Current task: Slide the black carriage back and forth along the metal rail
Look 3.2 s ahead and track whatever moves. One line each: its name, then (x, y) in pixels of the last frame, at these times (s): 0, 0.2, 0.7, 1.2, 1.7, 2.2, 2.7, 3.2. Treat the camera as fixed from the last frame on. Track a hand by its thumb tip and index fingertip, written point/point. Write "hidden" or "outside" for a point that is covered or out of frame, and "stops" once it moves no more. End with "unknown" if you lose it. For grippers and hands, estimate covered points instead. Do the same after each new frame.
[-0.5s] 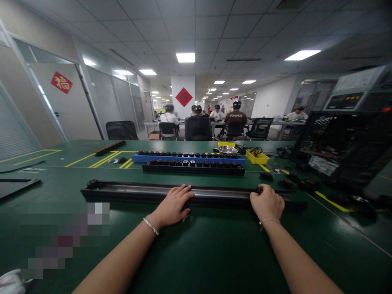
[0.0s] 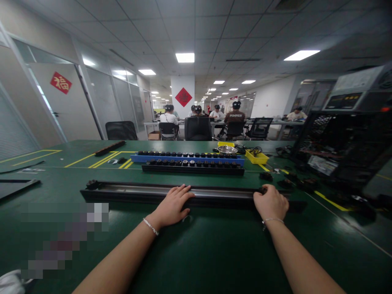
small black carriage block: (263, 190) (265, 190) (269, 191) (273, 192) (278, 192) (284, 193) (289, 193) (294, 195)
right hand: (259, 192)/(264, 187) (261, 193)/(265, 187) (265, 193)/(269, 188) (269, 192)/(273, 189) (272, 193)/(277, 189) (278, 194)/(284, 190) (281, 194)/(289, 191) (286, 193)/(294, 191)

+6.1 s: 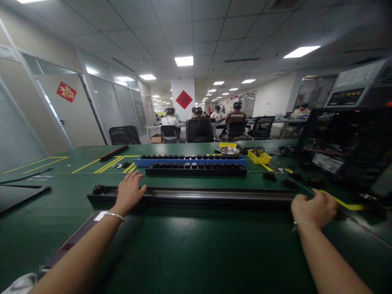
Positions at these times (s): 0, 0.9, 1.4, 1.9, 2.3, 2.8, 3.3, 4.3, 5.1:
small black carriage block: (99, 189) (101, 189) (108, 189) (115, 189) (120, 190) (128, 190) (131, 189) (139, 190) (144, 190)
left hand: (144, 184)/(142, 177) (106, 189)/(98, 194) (115, 188)/(108, 192) (122, 189)/(114, 193) (126, 189)/(118, 191) (131, 190)/(122, 193) (134, 190)/(126, 193) (143, 190)/(135, 193) (147, 190)/(141, 192)
right hand: (304, 195)/(311, 189) (247, 191)/(241, 188) stops

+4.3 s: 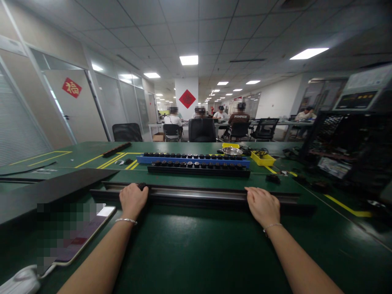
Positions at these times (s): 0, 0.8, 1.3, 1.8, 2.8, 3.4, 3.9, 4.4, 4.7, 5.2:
small black carriage block: (142, 187) (147, 187) (150, 188) (155, 188) (162, 188) (165, 188) (168, 189) (172, 189) (175, 190) (177, 191)
left hand: (146, 188)/(138, 190) (150, 188)/(144, 189) (154, 187)/(148, 189) (159, 188)/(153, 191) (168, 189)/(160, 192) (168, 189)/(162, 190) (169, 191)/(166, 191) (172, 192)/(168, 191) (173, 194)/(170, 191) (175, 196)/(174, 193)

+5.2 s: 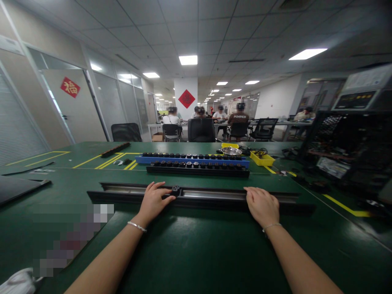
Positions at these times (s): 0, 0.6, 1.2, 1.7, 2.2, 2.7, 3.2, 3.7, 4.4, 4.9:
small black carriage block: (176, 191) (180, 191) (183, 191) (186, 191) (189, 191) (193, 192) (195, 192) (198, 192) (204, 192) (212, 192)
left hand: (174, 197)/(173, 193) (177, 200)/(177, 193) (179, 202)/(180, 195) (180, 203)/(181, 196) (184, 205)/(185, 196) (186, 210)/(189, 196) (186, 214)/(192, 196) stops
right hand: (249, 192)/(244, 189) (249, 192)/(244, 189) (249, 192)/(244, 189) (249, 192)/(244, 189) (249, 192)/(244, 189) (229, 195)/(226, 190) (198, 194)/(199, 188) (197, 192)/(199, 190) (202, 191)/(205, 190) (210, 192)/(213, 193)

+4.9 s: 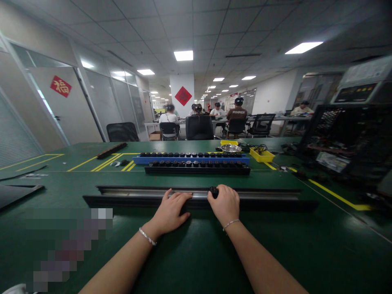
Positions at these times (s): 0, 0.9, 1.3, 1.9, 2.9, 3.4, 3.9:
small black carriage block: (214, 192) (220, 193) (221, 192) (228, 192) (233, 191) (238, 191) (239, 192)
right hand: (212, 192)/(215, 193) (217, 192)/(220, 194) (218, 192)/(221, 193) (225, 192)/(228, 193) (230, 192)/(233, 193) (235, 192)/(237, 194) (236, 192)/(239, 195)

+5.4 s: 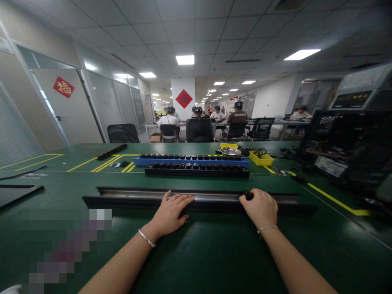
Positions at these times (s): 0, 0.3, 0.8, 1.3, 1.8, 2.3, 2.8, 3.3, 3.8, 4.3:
small black carriage block: (249, 195) (249, 195) (252, 195) (255, 195) (259, 195) (262, 195) (264, 195) (267, 195) (270, 195) (275, 196)
right hand: (245, 195)/(248, 199) (245, 195)/(249, 198) (248, 196)/(252, 198) (250, 195)/(254, 196) (254, 194)/(258, 195) (256, 195)/(262, 193) (259, 195)/(264, 193) (261, 195)/(267, 193) (263, 194)/(271, 194) (267, 194)/(275, 194)

